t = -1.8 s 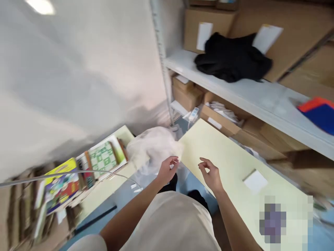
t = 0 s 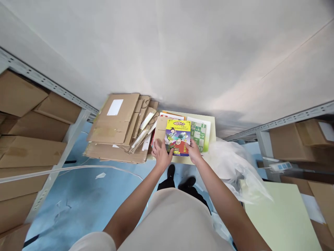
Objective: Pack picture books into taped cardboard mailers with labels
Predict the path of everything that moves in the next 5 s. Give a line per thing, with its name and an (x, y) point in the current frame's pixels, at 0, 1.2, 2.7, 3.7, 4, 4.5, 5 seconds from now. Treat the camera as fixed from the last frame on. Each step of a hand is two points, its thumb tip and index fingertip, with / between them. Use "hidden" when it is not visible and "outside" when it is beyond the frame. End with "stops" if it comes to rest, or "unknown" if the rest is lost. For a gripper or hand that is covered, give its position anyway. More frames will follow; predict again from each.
yellow and purple picture book: (178, 137) outside outside outside outside outside (289, 228)
left hand: (173, 149)/(165, 140) outside outside outside outside outside (290, 216)/(294, 216)
right hand: (185, 142)/(185, 139) outside outside outside outside outside outside

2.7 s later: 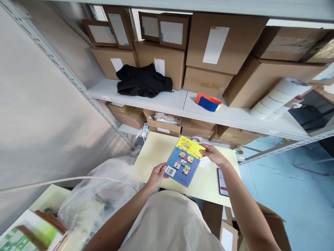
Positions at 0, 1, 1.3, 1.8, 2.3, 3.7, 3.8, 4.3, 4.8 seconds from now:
yellow and purple picture book: (184, 161) (186, 161) (186, 161) (180, 162) (165, 154) (154, 144) stops
orange and blue tape dispenser: (209, 103) (209, 103) (209, 103) (209, 103) (209, 103) (209, 103) (209, 103) (208, 103) (210, 122)
left hand: (168, 166)/(170, 165) (170, 165)/(174, 169) (172, 167)/(174, 164) (167, 166)/(169, 167) (152, 157)/(154, 154) (157, 144)/(156, 139) (163, 141)/(164, 136) (210, 106)/(209, 105) (212, 133)/(206, 125)
right hand: (198, 151)/(196, 147) (197, 147)/(196, 145) (190, 146)/(189, 144) (186, 172)/(187, 159) (167, 157)/(171, 152) (178, 157)/(178, 155) (185, 150)/(185, 149) (220, 98)/(223, 97) (218, 133)/(222, 126)

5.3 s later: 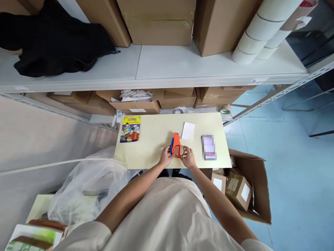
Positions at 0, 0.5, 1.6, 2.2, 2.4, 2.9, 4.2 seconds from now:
translucent white wrapping sheet: hidden hidden hidden hidden hidden (14, 249) (140, 160)
left hand: (174, 154)/(172, 146) (176, 155)/(174, 147) (88, 215)/(89, 209) (90, 206)/(90, 202) (82, 206)/(80, 201) (46, 219)/(17, 207) (109, 152)/(112, 148)
right hand: (181, 155)/(183, 147) (183, 154)/(187, 146) (109, 196)/(110, 194) (105, 191)/(105, 192) (99, 190)/(97, 182) outside (169, 148)/(164, 144)

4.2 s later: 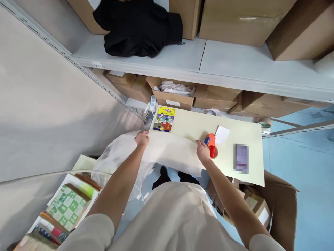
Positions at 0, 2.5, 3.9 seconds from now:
yellow and purple picture book: (164, 119) (186, 148) (200, 139)
translucent white wrapping sheet: (172, 150) (173, 144) (180, 136)
left hand: (146, 135)/(148, 132) (176, 157)/(177, 154) (197, 148)/(199, 141)
right hand: (201, 146)/(195, 141) (193, 151)/(192, 150) (198, 148)/(202, 147)

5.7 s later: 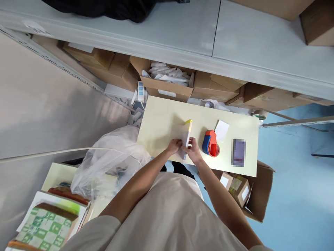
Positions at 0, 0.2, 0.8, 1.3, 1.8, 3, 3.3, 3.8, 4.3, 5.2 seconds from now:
yellow and purple picture book: (186, 138) (177, 135) (172, 137) (167, 120) (164, 110) (163, 105) stops
translucent white wrapping sheet: (177, 136) (175, 135) (171, 138) (166, 122) (163, 112) (162, 107) stops
left hand: (181, 142)/(181, 141) (170, 137)/(172, 137) (160, 143)/(157, 141) (157, 130)/(155, 128) (154, 124)/(151, 120) (135, 208)/(133, 199) outside/(114, 241) outside outside outside
right hand: (182, 147)/(186, 140) (171, 144)/(176, 137) (178, 148)/(183, 142) (171, 132)/(175, 125) (170, 126)/(172, 122) (159, 177)/(160, 169) (127, 216)/(130, 204) outside outside outside

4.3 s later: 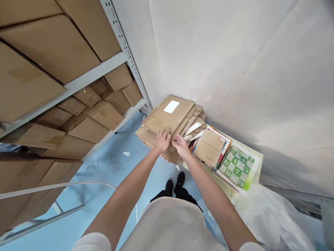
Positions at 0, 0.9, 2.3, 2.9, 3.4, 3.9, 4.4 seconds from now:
foldable brown cardboard box with white label: (169, 115) (169, 116) outside outside outside outside outside
left hand: (171, 135)/(168, 130) (139, 127)/(143, 126) outside outside outside outside outside
right hand: (171, 141)/(174, 133) (167, 128)/(170, 128) unknown

